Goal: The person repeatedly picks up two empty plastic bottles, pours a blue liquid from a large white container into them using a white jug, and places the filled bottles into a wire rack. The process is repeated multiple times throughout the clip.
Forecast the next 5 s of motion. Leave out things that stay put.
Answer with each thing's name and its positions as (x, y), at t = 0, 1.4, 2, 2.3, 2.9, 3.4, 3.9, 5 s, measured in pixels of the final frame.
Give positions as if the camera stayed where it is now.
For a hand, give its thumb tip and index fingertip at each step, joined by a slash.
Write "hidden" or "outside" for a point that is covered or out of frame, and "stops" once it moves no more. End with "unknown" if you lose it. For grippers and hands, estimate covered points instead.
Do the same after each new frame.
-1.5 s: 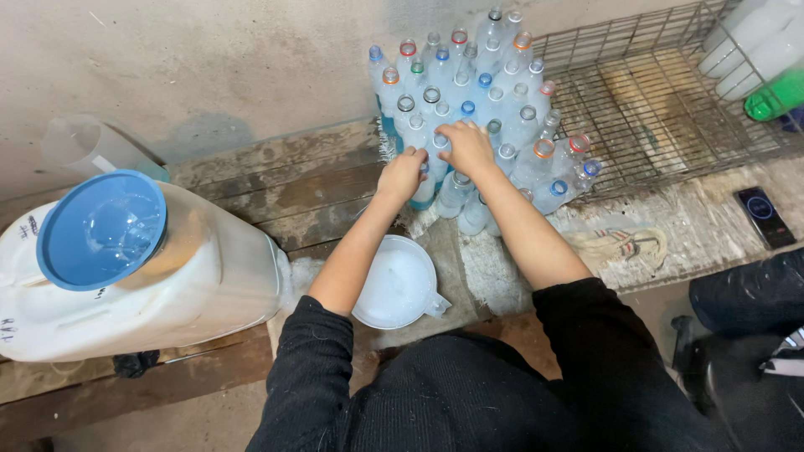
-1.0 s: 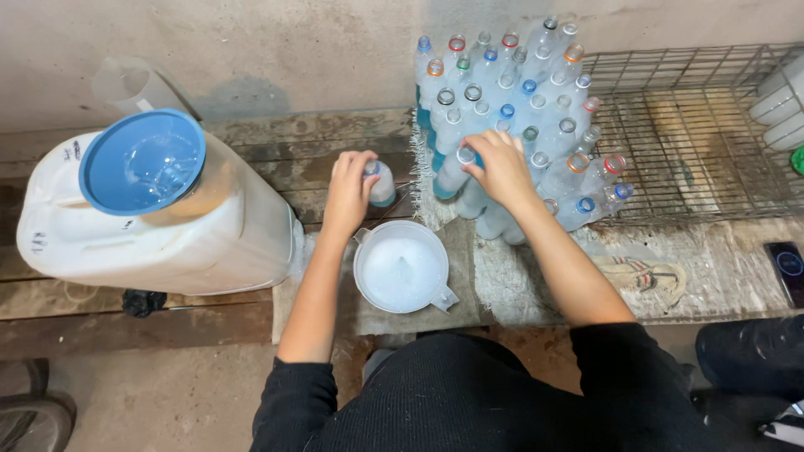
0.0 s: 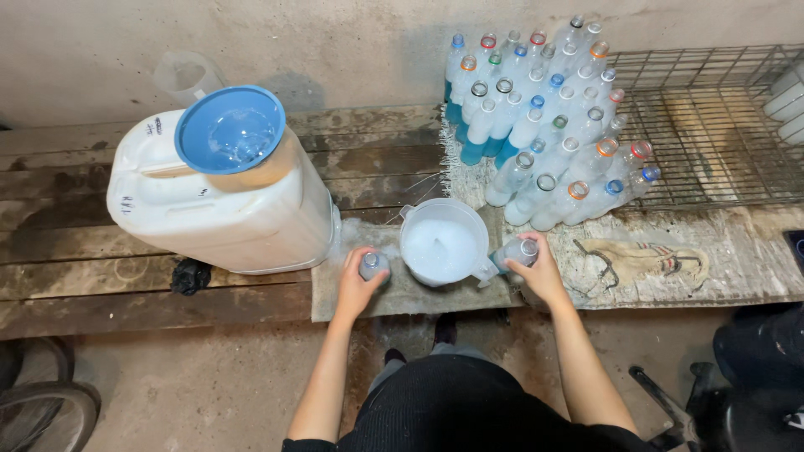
clear plastic bottle with dark blue neck ring: (374, 265) (372, 254) (346, 256) (343, 250) (343, 235) (342, 224) (338, 209) (329, 212)
clear plastic bottle with white neck ring: (515, 254) (540, 220) (558, 193) (562, 187) (563, 177) (565, 175) (567, 168) (568, 183)
left hand: (386, 274)/(374, 253) (382, 271)/(365, 226) (365, 270)/(386, 222) (363, 239)/(388, 219) (369, 225)/(396, 211) (373, 218)/(394, 206) (375, 212)/(390, 197) (359, 201)/(378, 185)
right hand: (504, 261)/(520, 235) (540, 232)/(541, 203) (551, 190)/(532, 179) (547, 179)/(530, 175) (538, 170)/(526, 169) (537, 170)/(523, 170) (533, 165)/(522, 168) (555, 175)/(537, 163)

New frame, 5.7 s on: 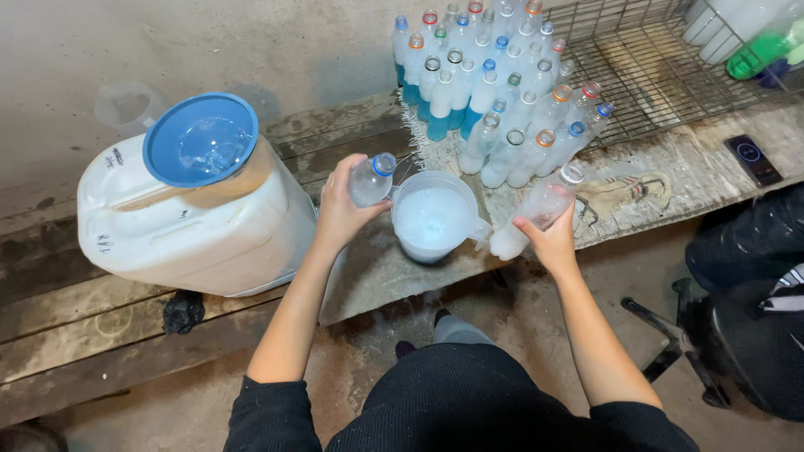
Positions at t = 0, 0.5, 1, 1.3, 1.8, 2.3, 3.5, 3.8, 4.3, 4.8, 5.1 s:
clear plastic bottle with dark blue neck ring: (369, 183) (416, 118) (434, 120) (443, 123) (449, 126) hidden (438, 130) stops
clear plastic bottle with white neck ring: (538, 211) (545, 124) (476, 92) (473, 104) (464, 121) stops
clear plastic bottle with white neck ring: (480, 102) (480, 102) (480, 102) (480, 102) (480, 102) (483, 100) (506, 18) (426, 48) (335, 238) (356, 269) (356, 266)
clear plastic bottle with light blue neck ring: (491, 121) (491, 121) hidden hidden hidden (512, 114) (566, 13) (581, 63) (507, 217) (494, 235) (495, 230)
left hand: (393, 205)/(364, 154) (433, 142)/(412, 95) (447, 135)/(435, 99) (452, 135)/(443, 101) (463, 117)/(453, 95) (495, 95)/(498, 78) outside (427, 8)/outside (340, 222)/(325, 208) (361, 260)/(348, 245) (374, 265)/(344, 246)
right hand: (509, 217)/(565, 185) (543, 114)/(584, 86) (466, 94)/(487, 61) (466, 108)/(478, 71) (510, 92)/(509, 77) (497, 127)/(495, 108) (577, 3)/outside (613, 49)/(608, 30) (519, 205)/(514, 191) (503, 224)/(500, 211) (484, 237)/(493, 206)

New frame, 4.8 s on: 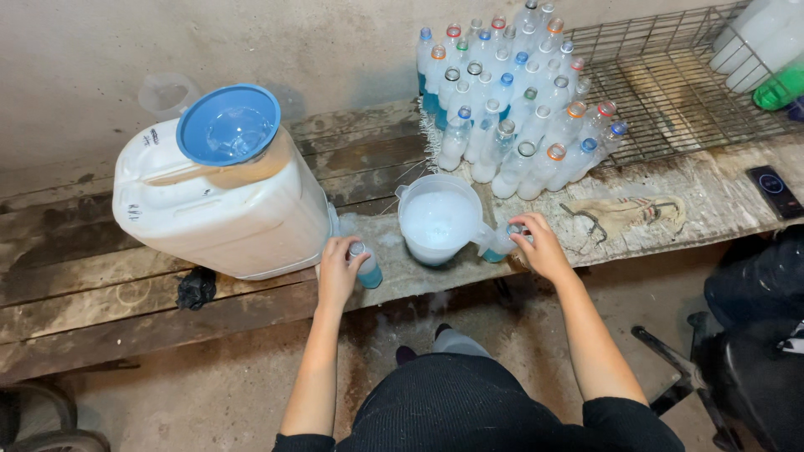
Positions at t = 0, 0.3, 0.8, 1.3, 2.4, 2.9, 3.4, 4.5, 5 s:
clear plastic bottle with white neck ring: (364, 265) (365, 262) (362, 258) (373, 230) (353, 235) (353, 222) (346, 207) stops
clear plastic bottle with light blue neck ring: (501, 244) (502, 240) (503, 237) (523, 201) (526, 176) (528, 166) (530, 156) (520, 150) (507, 151)
left hand: (370, 256)/(359, 241) (382, 263)/(356, 241) (383, 261)/(355, 249) (378, 255)/(363, 208) (361, 223)/(376, 206) (362, 210)/(377, 196) (368, 194)/(378, 183) (366, 197)/(376, 187) (370, 197)/(382, 187)
right hand: (513, 234)/(510, 221) (493, 246)/(504, 216) (481, 243)/(503, 223) (530, 201)/(525, 182) (525, 171)/(511, 161) (523, 160)/(510, 151) (524, 150)/(509, 142) (507, 147)/(492, 141) (487, 150)/(474, 148)

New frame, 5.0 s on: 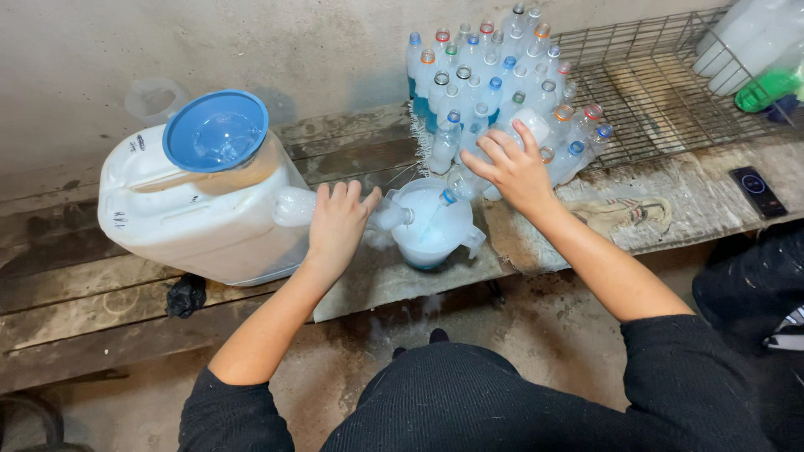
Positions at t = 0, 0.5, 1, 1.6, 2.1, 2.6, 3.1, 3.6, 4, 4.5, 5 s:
clear plastic bottle with white neck ring: (337, 211) (399, 225) (419, 193) (506, 72) (500, 77) (498, 84) (495, 95) hidden hidden hidden hidden
clear plastic bottle with light blue neck ring: (498, 157) (502, 207) (536, 225) (583, 113) (531, 99) (527, 122) (523, 129) stops
clear plastic bottle with green neck ring: (510, 113) (510, 113) (510, 113) (510, 113) (510, 113) (510, 113) (510, 113) (511, 119) (513, 116) (537, 54) (446, 71)
large clear plastic bottle with grey neck ring: (540, 103) (540, 103) (540, 103) (540, 103) (540, 103) (540, 103) (540, 103) (538, 107) (544, 97) (588, 24) (577, 92)
left hand: (363, 203)/(375, 194) (400, 257)/(394, 205) (433, 203)/(419, 171) (523, 82)/(499, 51) (517, 79)/(501, 45) (508, 95)/(497, 62) (504, 104)/(496, 69) (517, 114)/(523, 93) (516, 112)/(517, 99) (546, 40)/(545, 17) (457, 59)/(443, 30)
right hand: (478, 156)/(465, 154) (493, 226)/(504, 185) (518, 221)/(556, 200) (563, 122)/(617, 83) (518, 114)/(543, 74) (515, 127)/(523, 93) (544, 102)/(550, 87) (539, 99)/(544, 86) (544, 89)/(550, 72) (599, 4)/outside (600, 61)/(635, 37)

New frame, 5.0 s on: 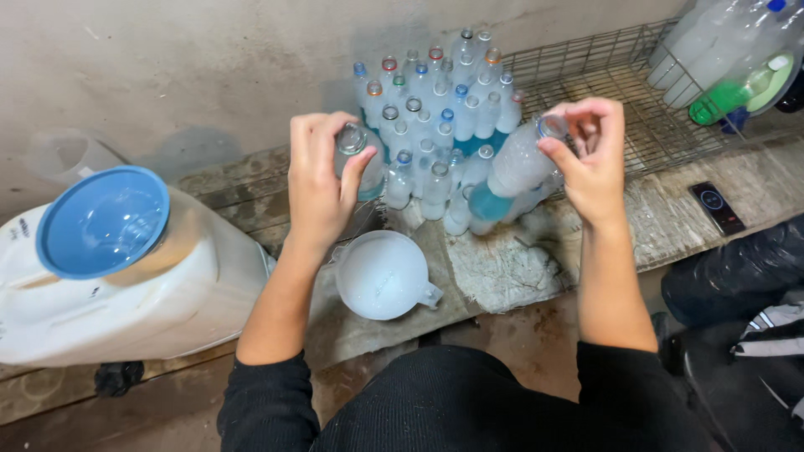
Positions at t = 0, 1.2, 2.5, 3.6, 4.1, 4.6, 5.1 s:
clear plastic bottle with green neck ring: (362, 163) (315, 327) (297, 296) (260, 295) (253, 296) (250, 291) (245, 289)
large clear plastic bottle with grey neck ring: (516, 168) (460, 282) (461, 249) (496, 225) (498, 222) (504, 217) (503, 205)
left hand: (374, 148)/(354, 117) (316, 317)/(302, 306) (307, 316)/(281, 277) (269, 280)/(285, 264) (267, 280)/(279, 268) (272, 277)/(281, 266) (268, 272)/(277, 263)
right hand: (539, 134)/(574, 109) (465, 268)/(472, 252) (454, 268)/(469, 226) (488, 240)/(465, 215) (485, 225)/(462, 212) (484, 215)/(462, 210) (477, 210)/(457, 204)

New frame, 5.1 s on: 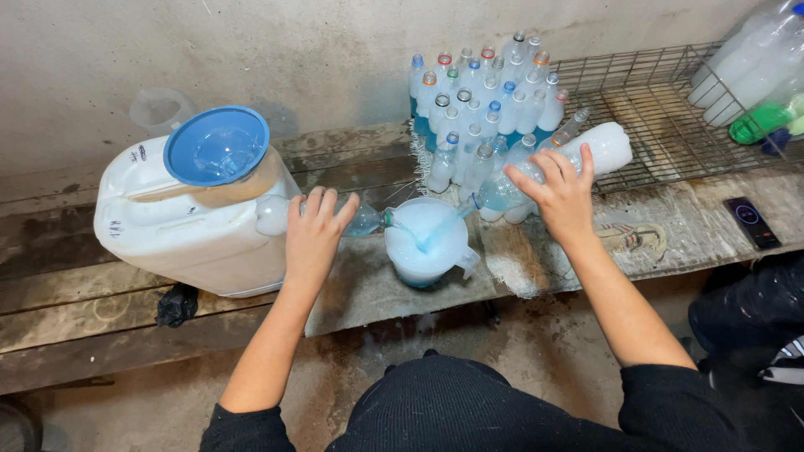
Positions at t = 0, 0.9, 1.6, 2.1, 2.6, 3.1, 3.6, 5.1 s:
clear plastic bottle with green neck ring: (322, 217) (324, 217) (365, 243) (400, 233) (474, 178) (524, 95) (533, 95) (525, 109)
large clear plastic bottle with grey neck ring: (553, 169) (533, 171) (504, 215) (511, 251) (554, 216) (619, 113) (584, 84) (554, 111)
left hand: (341, 207)/(351, 199) (344, 208)/(355, 201) (367, 268)/(364, 222) (416, 258)/(400, 206) (495, 200)/(472, 150) (549, 108)/(522, 65) (546, 106)/(532, 72) (539, 105)/(547, 87)
right hand: (528, 175)/(510, 168) (503, 181)/(487, 179) (500, 241)/(519, 195) (488, 268)/(528, 223) (525, 230)/(572, 194) (589, 124)/(650, 96) (562, 100)/(608, 64) (557, 106)/(562, 85)

